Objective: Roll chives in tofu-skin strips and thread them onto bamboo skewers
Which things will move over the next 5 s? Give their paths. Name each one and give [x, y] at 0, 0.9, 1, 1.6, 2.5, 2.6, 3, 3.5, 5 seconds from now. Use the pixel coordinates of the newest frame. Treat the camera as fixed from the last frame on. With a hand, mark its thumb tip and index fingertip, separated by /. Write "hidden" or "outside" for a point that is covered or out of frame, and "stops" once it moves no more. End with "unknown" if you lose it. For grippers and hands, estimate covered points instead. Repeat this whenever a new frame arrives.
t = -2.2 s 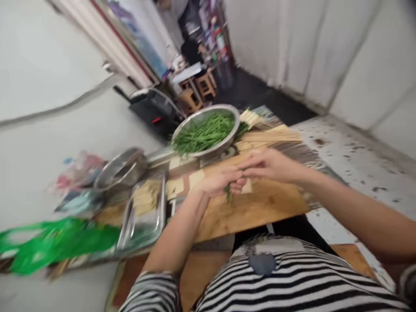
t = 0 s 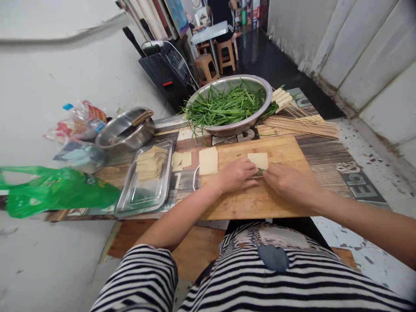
tofu-skin strip: [258, 163] [256, 164] [256, 163] [254, 162] [250, 162] [251, 162] [252, 162] [250, 161] [253, 160]
left hand: [261, 182]/[256, 177] [257, 171]/[259, 173] [257, 171]/[259, 174] [257, 176]/[256, 172] [256, 171]/[254, 173] [257, 170]/[255, 174] [258, 169]/[255, 174] [254, 172]/[255, 170] [255, 164]/[251, 171]
right hand: [268, 179]/[268, 181] [270, 174]/[261, 174] [271, 185]/[257, 182] [260, 173]/[259, 177] [257, 170]/[256, 174] [257, 171]/[257, 173] [261, 171]/[262, 174] [256, 169]/[265, 172] [260, 166]/[261, 169]

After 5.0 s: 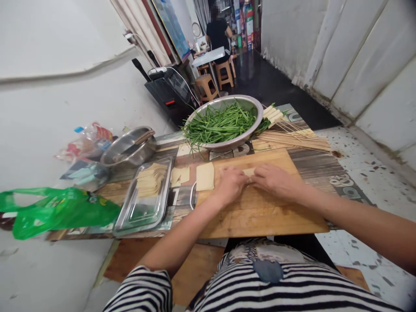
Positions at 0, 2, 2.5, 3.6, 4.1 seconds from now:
bamboo skewer: hidden hidden [283, 146] [276, 189] [276, 189]
left hand: [250, 179]/[247, 186] [252, 172]/[252, 171] [253, 169]/[254, 171] stops

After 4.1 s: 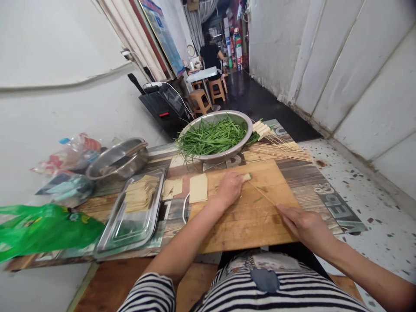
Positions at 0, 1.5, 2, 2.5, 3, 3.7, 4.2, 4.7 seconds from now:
tofu-skin strip: [245, 178] [244, 177] [250, 170] [257, 167] stops
small bunch of chives: [250, 176] [249, 174] [254, 168] hidden hidden [243, 174] stops
bamboo skewer: [266, 198] [251, 186] [258, 175] [267, 173] hidden hidden [273, 177] [273, 177]
tofu-skin strip: [198, 188] [198, 188] [198, 188] [198, 188] [198, 188] [206, 172] [213, 158] [229, 206]
left hand: [246, 178]/[246, 183] [246, 179]/[242, 183] [249, 173]/[249, 177] [252, 177]/[256, 163] [195, 202]/[199, 197] [191, 220]/[195, 211] [196, 216]/[200, 206] [232, 225]/[232, 212]
right hand: [285, 214]/[275, 208] [258, 189]/[254, 189] [262, 180]/[265, 181] [269, 177]/[273, 179] [224, 187]/[229, 193] unknown

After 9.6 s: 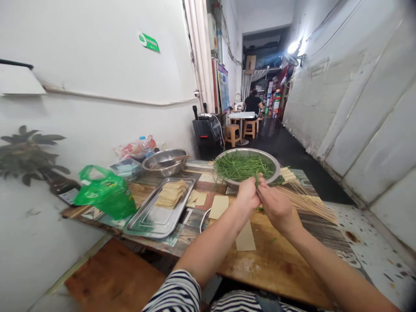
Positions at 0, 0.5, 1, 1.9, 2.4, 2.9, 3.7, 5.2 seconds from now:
tofu-skin strip: [246, 237] [246, 237] [246, 237] [242, 229] [241, 227] [241, 225] [241, 225] [239, 222]
small bunch of chives: [257, 181] [252, 212] [245, 222] [244, 239] [244, 237] hidden hidden hidden
right hand: [261, 196]/[252, 191] [254, 210]/[250, 197] [247, 224]/[245, 225] [251, 250]/[244, 243] [249, 247]/[247, 246] [249, 234]/[246, 239] [250, 240]/[244, 240] [241, 233]/[248, 241]

